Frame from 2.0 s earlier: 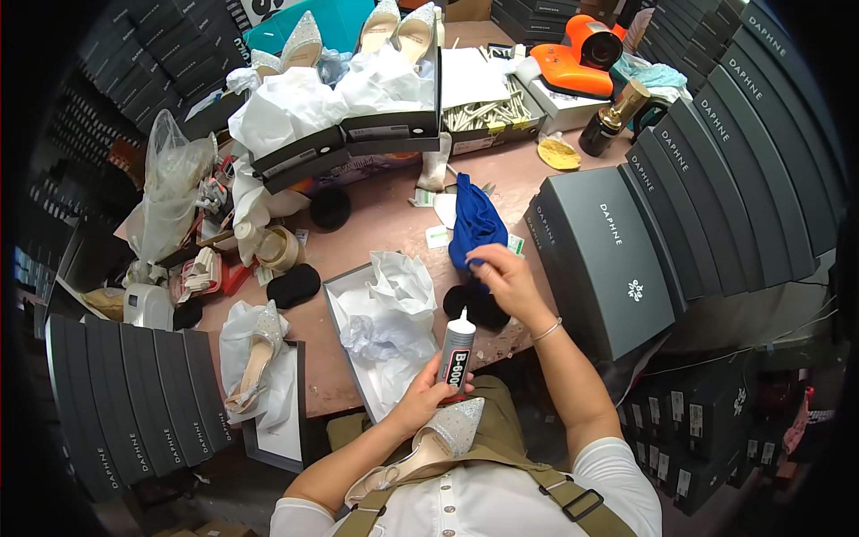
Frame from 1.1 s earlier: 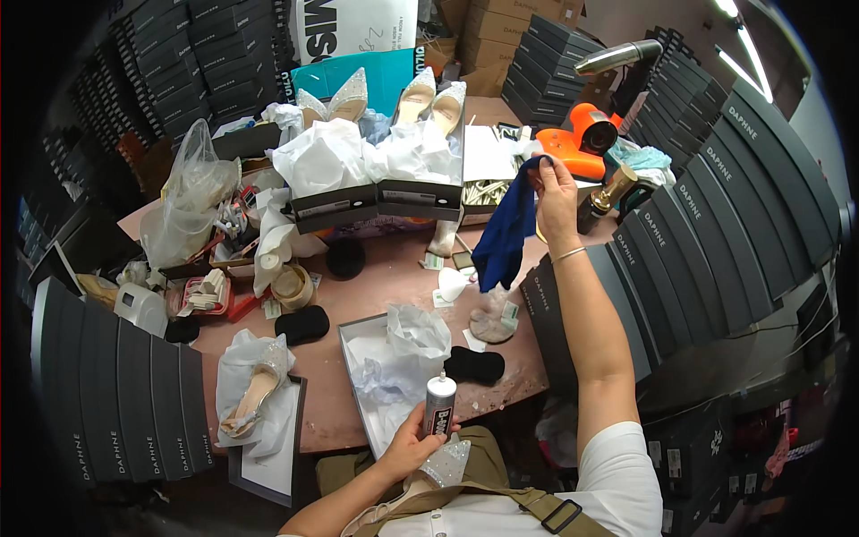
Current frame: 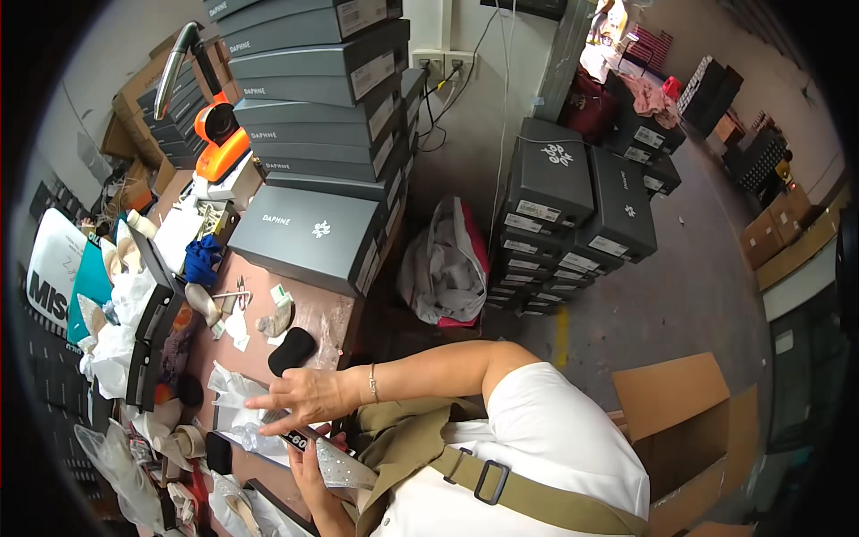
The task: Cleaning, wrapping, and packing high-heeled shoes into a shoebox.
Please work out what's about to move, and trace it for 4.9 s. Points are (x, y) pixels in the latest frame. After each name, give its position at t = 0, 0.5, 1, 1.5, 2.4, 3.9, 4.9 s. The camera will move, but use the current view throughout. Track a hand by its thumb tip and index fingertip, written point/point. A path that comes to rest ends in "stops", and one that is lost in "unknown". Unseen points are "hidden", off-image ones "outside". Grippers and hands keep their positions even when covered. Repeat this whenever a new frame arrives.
B-6000 glue tube: (295, 436) (315, 387) (303, 394) (285, 412) (286, 431) stops
sparkly silver high-heeled shoe: (342, 473) (348, 493) (357, 514) (360, 505) stops
left hand: (307, 440)/(302, 423) (303, 481)/(319, 456) (318, 501)/(331, 477) (316, 491)/(325, 468) stops
right hand: (298, 422)/(273, 433) (316, 398)/(295, 379) (320, 441)/(288, 412) (296, 451)/(275, 420) (295, 469)/(272, 441) (297, 462)/(275, 441) (294, 460)/(272, 437)

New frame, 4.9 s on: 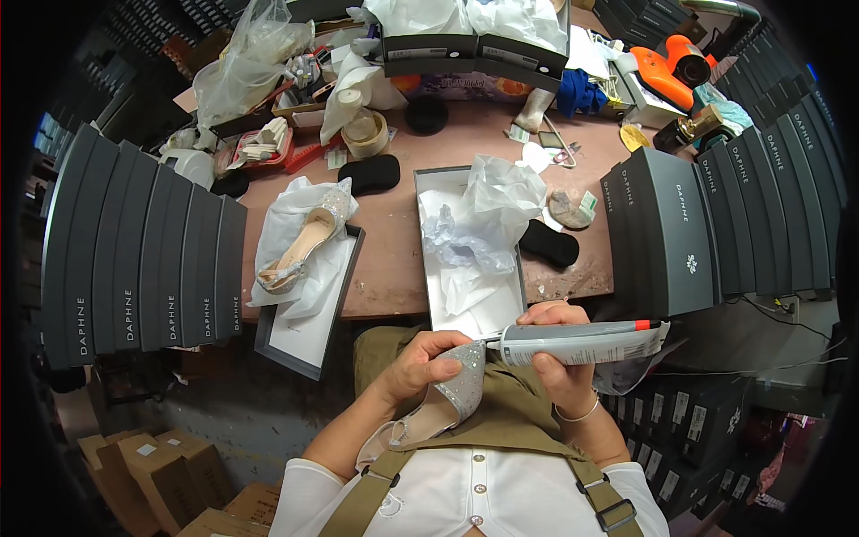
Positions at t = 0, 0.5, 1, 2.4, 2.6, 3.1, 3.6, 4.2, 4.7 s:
B-6000 glue tube: (580, 344) (581, 343) (580, 338) (594, 164) (596, 151) (589, 142) (583, 128) (576, 124) (576, 124)
sparkly silver high-heeled shoe: (438, 402) (438, 402) (438, 402) (440, 360) (440, 338) (435, 325) (435, 323) (441, 329) (423, 351)
right hand: (526, 360)/(540, 319) (528, 360)/(541, 319) (530, 354)/(539, 314) (592, 155)/(571, 148) (601, 142)/(582, 132) (593, 131)/(577, 120) (585, 117)/(566, 109) (565, 119)/(554, 118) (566, 160)/(563, 167)

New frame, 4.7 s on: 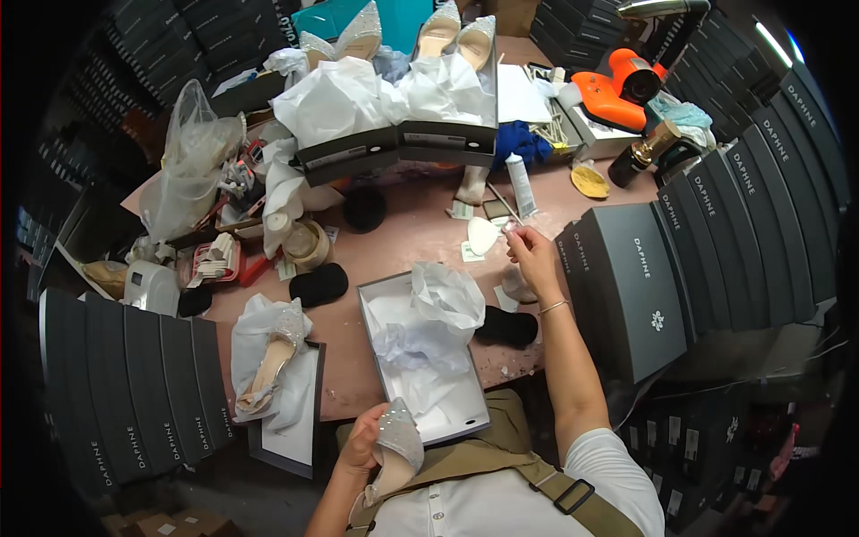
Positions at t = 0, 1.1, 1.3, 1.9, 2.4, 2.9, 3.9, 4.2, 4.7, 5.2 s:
sparkly silver high-heeled shoe: (395, 454) (381, 447) (383, 446) (387, 450) (358, 420) (381, 431) (375, 460) (365, 470) (375, 462) (376, 461)
left hand: (368, 423)/(399, 411) (380, 441)/(378, 416) (384, 440)/(382, 414) (387, 443)/(386, 416) (339, 398)/(365, 384) (384, 418)/(373, 393) (395, 446)/(376, 412) unknown
right hand: (514, 230)/(512, 237) (508, 140)/(515, 139) (478, 199)/(480, 197) (441, 233)/(435, 224) (490, 276)/(467, 260) (390, 395)/(374, 370) (372, 441)/(353, 416) stops

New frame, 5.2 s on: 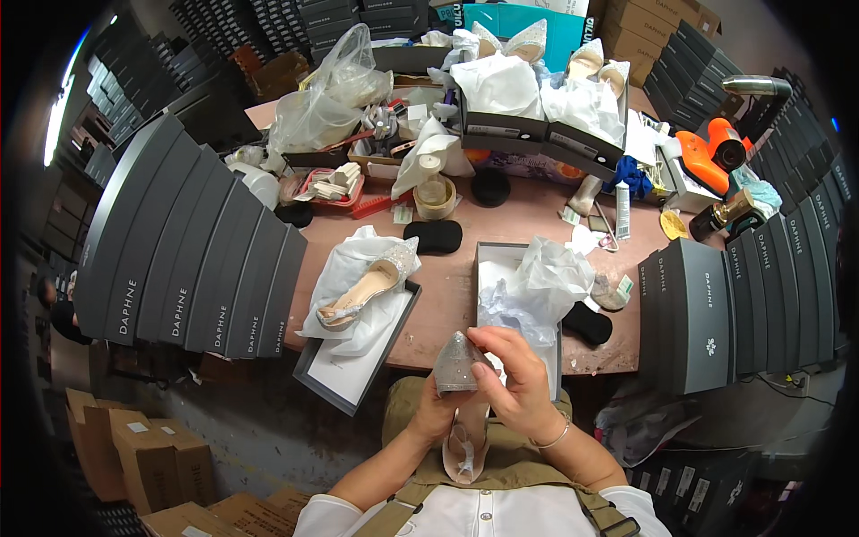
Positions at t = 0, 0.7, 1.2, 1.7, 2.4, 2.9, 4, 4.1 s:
sparkly silver high-heeled shoe: (460, 396) (476, 422) (480, 427) (480, 429) (480, 428) (455, 406) (501, 364) (500, 364)
left hand: (476, 390)/(471, 352) (488, 412)/(498, 365) (488, 418)/(495, 380) (487, 417)/(493, 380) (487, 416)/(492, 380) (470, 397)/(482, 367) (501, 361)/(485, 327) (500, 360)/(484, 327)
right hand: (479, 367)/(474, 335) (505, 375)/(493, 352) (519, 378)/(509, 365) (523, 377)/(514, 367) (523, 373)/(514, 367) (536, 356)/(521, 366) (505, 433)/(502, 374) (504, 433)/(502, 374)

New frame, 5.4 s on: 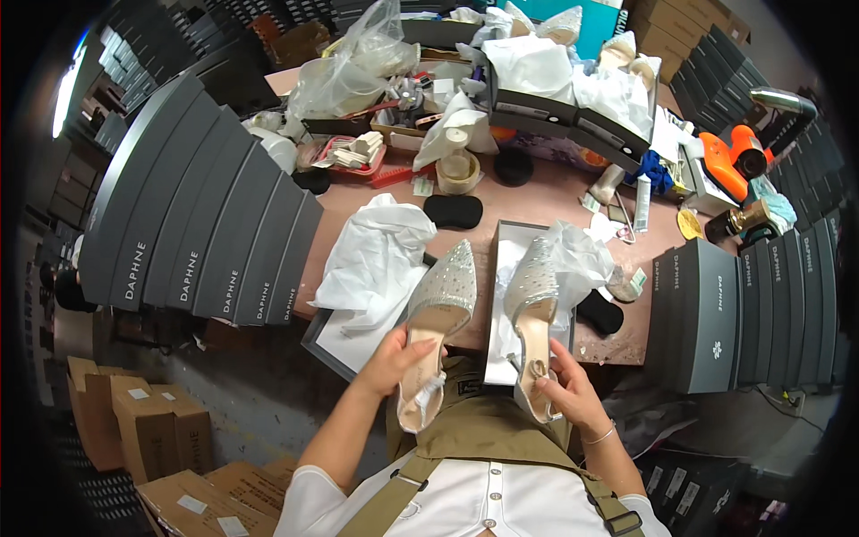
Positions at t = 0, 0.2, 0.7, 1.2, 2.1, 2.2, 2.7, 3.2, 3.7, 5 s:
sparkly silver high-heeled shoe: (534, 322) (525, 341) (527, 359) (564, 283) (530, 270) stops
sparkly silver high-heeled shoe: (434, 329) (445, 349) (441, 366) (412, 326) (411, 340) (416, 340) (415, 338) (429, 343) (455, 360) (490, 300)
left hand: (430, 342)/(436, 330) (444, 361)/(449, 348) (437, 375)/(444, 350) (407, 322)/(433, 332) (415, 363)/(432, 390) (416, 377)/(430, 403) (440, 326)/(454, 331) (422, 376)/(429, 418) (464, 382)/(466, 406) (505, 347)/(507, 341)
right hand: (539, 382)/(546, 340) (532, 398)/(539, 354) (537, 401)/(545, 357) (561, 347)/(570, 306) (475, 412)/(475, 396) (475, 414)/(473, 398) (486, 408)/(485, 393) (470, 437)/(467, 416) (482, 381)/(475, 335) (601, 207)/(600, 193)

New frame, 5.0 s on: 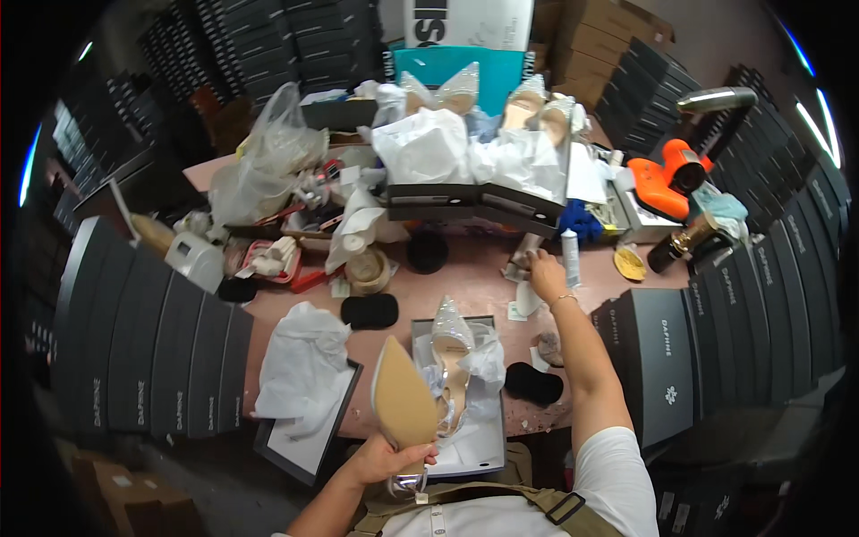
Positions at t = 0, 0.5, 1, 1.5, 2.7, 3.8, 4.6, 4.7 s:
sparkly silver high-heeled shoe: (405, 409) (400, 406) (369, 392) (374, 445) (350, 423) (348, 443) (399, 489) (396, 490)
beige cleaning sponge: (526, 252) (523, 256) (496, 361) (399, 483) (370, 254) (391, 254) (393, 499) (408, 531)
left hand: (428, 450)/(431, 442) (430, 457)/(433, 443) (412, 424)/(412, 406) (385, 450)/(408, 437) (362, 428)/(382, 431) (348, 468)/(390, 454) (420, 523)/(429, 514) (418, 522)/(425, 515)
right hand: (532, 271)/(529, 257) (534, 267)/(531, 258) (527, 357)/(519, 349) (404, 452)/(404, 416) (389, 223)/(392, 212) (414, 239)/(428, 218) (419, 482)/(403, 467) (423, 509)/(410, 499)

